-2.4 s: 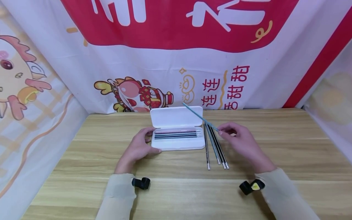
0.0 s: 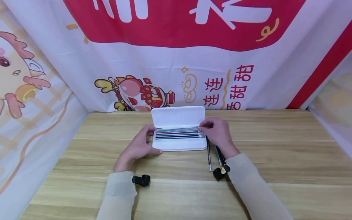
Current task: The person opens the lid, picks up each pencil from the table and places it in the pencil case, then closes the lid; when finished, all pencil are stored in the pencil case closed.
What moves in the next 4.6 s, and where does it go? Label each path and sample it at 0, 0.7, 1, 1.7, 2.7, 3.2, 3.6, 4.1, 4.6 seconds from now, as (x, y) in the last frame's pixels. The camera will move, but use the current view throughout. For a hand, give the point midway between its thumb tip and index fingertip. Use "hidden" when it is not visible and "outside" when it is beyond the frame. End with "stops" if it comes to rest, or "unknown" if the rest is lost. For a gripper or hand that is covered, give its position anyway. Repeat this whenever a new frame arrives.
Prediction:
black striped pencil: (223, 155) (223, 155) (223, 155) (223, 155) (223, 155) (223, 155) (223, 155) (225, 151) (228, 149)
black striped pencil: (221, 155) (221, 155) (221, 155) (221, 155) (221, 155) (221, 155) (221, 155) (221, 149) (223, 147)
right hand: (197, 127) (198, 128) (197, 129) (199, 127) (223, 147) (224, 157) (223, 159) (224, 159) (227, 159)

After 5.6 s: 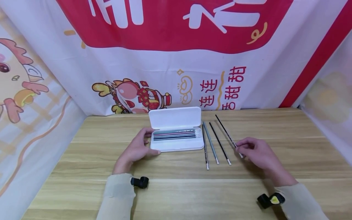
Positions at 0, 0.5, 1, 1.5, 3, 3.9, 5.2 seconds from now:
black striped pencil: (229, 136) (223, 127) (197, 124) (190, 129) (175, 138) stops
right hand: (233, 146) (229, 137) (213, 133) (207, 133) (190, 134) (188, 135) (204, 142)

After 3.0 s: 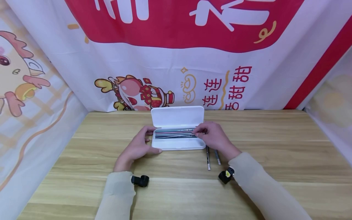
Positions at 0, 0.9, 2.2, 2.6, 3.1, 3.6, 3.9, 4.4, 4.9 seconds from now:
black striped pencil: (223, 144) (223, 144) (223, 144) (223, 144) (223, 144) (223, 144) (223, 143) (222, 143) (223, 137)
right hand: (192, 133) (191, 135) (206, 142) (215, 145) (228, 152) (226, 154) (227, 156) (227, 157) (228, 151)

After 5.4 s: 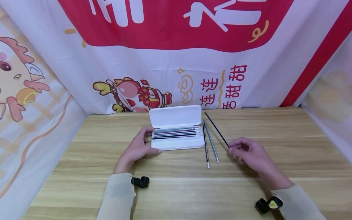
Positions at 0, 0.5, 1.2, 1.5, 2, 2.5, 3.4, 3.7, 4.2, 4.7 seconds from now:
black striped pencil: (219, 134) (220, 130) (197, 119) (187, 124) (176, 134) (176, 136) stops
right hand: (226, 147) (226, 142) (212, 130) (204, 130) (194, 131) (189, 131) (190, 129) (195, 128) (202, 133) (209, 142)

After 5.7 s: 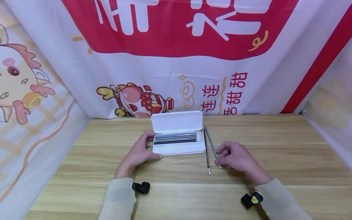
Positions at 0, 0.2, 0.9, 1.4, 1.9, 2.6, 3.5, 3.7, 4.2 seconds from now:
teal pencil: (213, 147) (214, 146) (215, 146) (215, 146) (215, 146) (222, 131) (201, 120) (192, 120) (180, 129)
right hand: (213, 157) (214, 157) (216, 158) (217, 159) (217, 157) (223, 143) (212, 133) (206, 132) (197, 131)

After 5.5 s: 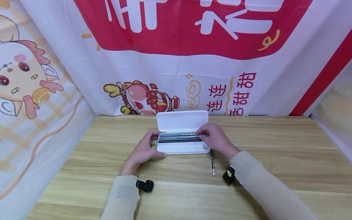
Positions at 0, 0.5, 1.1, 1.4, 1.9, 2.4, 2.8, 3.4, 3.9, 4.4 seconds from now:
black striped pencil: (212, 160) (212, 160) (212, 160) (212, 160) (212, 160) (216, 151) (216, 150) (220, 149) (225, 150) (234, 141)
right hand: (195, 135) (196, 134) (208, 132) (211, 136) (213, 147) (210, 154) (210, 157) (216, 160) (221, 160) (228, 150)

